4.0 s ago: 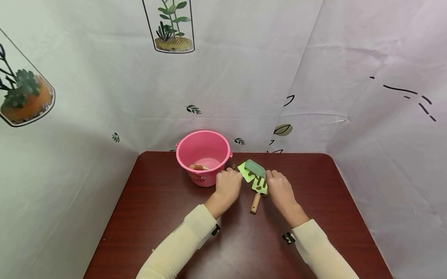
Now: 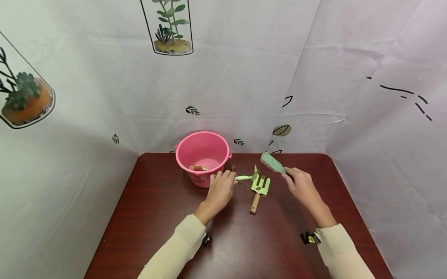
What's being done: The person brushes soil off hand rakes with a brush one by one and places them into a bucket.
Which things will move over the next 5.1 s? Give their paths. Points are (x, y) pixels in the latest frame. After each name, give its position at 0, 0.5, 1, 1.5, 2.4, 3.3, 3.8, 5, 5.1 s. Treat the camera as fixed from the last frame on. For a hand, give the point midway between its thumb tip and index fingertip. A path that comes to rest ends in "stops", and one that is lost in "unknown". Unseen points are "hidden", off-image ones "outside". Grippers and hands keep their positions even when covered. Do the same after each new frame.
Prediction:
teal cleaning brush: (275, 165) (265, 168) (257, 172) (261, 170) (260, 170) (268, 170) (273, 171) (278, 178) (278, 178)
green hand rake with bent tines: (244, 177) (246, 177) (244, 176) (243, 175) (243, 172) (241, 165) (216, 147) (207, 150) (209, 152)
left hand: (234, 180) (235, 183) (234, 182) (233, 182) (233, 180) (230, 173) (204, 157) (198, 159) (200, 160)
right hand: (282, 173) (271, 176) (264, 180) (267, 179) (267, 178) (273, 179) (279, 179) (285, 185) (285, 185)

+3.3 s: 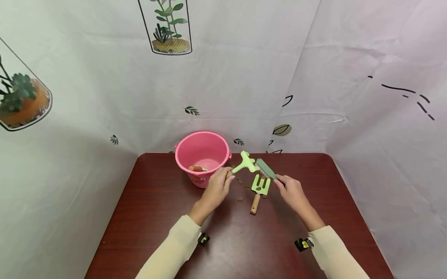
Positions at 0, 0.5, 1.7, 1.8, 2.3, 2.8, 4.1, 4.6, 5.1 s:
teal cleaning brush: (268, 170) (273, 171) (279, 178) (278, 178) (278, 178) (278, 180) (281, 175) stops
green hand rake with bent tines: (241, 166) (216, 147) (207, 151) (208, 153) (211, 158) (212, 162) hidden (207, 163) (207, 163)
left hand: (230, 174) (204, 158) (198, 159) (200, 160) (202, 162) (205, 164) (213, 144) (233, 162) (250, 189)
right hand: (273, 179) (279, 179) (285, 185) (285, 185) (285, 186) (285, 186) (288, 183) stops

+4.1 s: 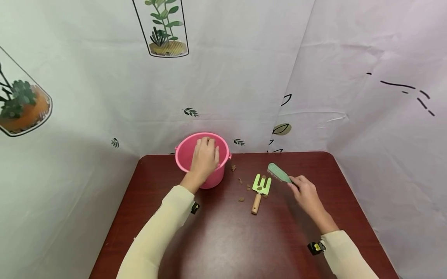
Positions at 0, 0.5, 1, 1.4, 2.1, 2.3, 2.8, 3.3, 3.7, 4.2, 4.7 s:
green three-pronged hand fork with wooden handle: (260, 191) (260, 191) (260, 191) (260, 191) (259, 191) (258, 190) (256, 188) (254, 186) (250, 184) (248, 183) (248, 180)
left hand: (212, 145) (232, 162) (251, 188) (254, 203) (255, 200) (254, 202) (252, 199) (248, 193) (242, 186) (239, 187) (237, 184)

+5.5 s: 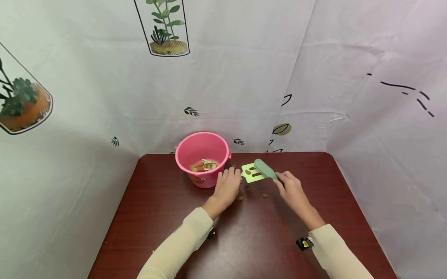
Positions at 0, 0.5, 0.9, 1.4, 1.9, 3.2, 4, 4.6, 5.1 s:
teal cleaning brush: (267, 170) (256, 173) (253, 172) (258, 167) (264, 164) (259, 170) (259, 170) (265, 167) (275, 164)
right hand: (273, 178) (261, 180) (259, 179) (263, 175) (270, 172) (265, 177) (265, 177) (272, 174) (281, 172)

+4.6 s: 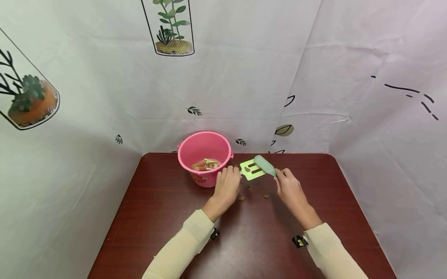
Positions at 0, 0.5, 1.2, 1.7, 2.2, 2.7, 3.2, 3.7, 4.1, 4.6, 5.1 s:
teal cleaning brush: (267, 167) (277, 165) (265, 170) (257, 173) (262, 168) (270, 159) (276, 155) (261, 158) (254, 161) (259, 161) (267, 158)
green three-pronged hand fork with wooden handle: (244, 171) (243, 172) (244, 171) (245, 170) (245, 169) (244, 163) stops
left hand: (234, 176) (231, 176) (234, 177) (236, 176) (236, 174) (234, 169) stops
right hand: (274, 175) (283, 173) (271, 178) (263, 181) (269, 176) (276, 167) (282, 163) (267, 166) (261, 169) (265, 167) (274, 166)

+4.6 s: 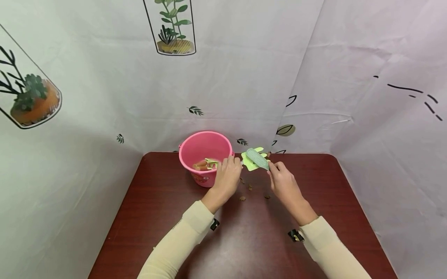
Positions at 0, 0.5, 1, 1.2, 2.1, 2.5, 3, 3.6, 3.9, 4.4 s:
teal cleaning brush: (260, 161) (268, 158) (274, 156) (278, 154) (258, 164) (265, 163) (273, 160) (269, 158) (261, 162) (269, 162)
right hand: (266, 168) (275, 166) (282, 164) (284, 162) (265, 172) (271, 171) (280, 168) (276, 166) (269, 169) (276, 169)

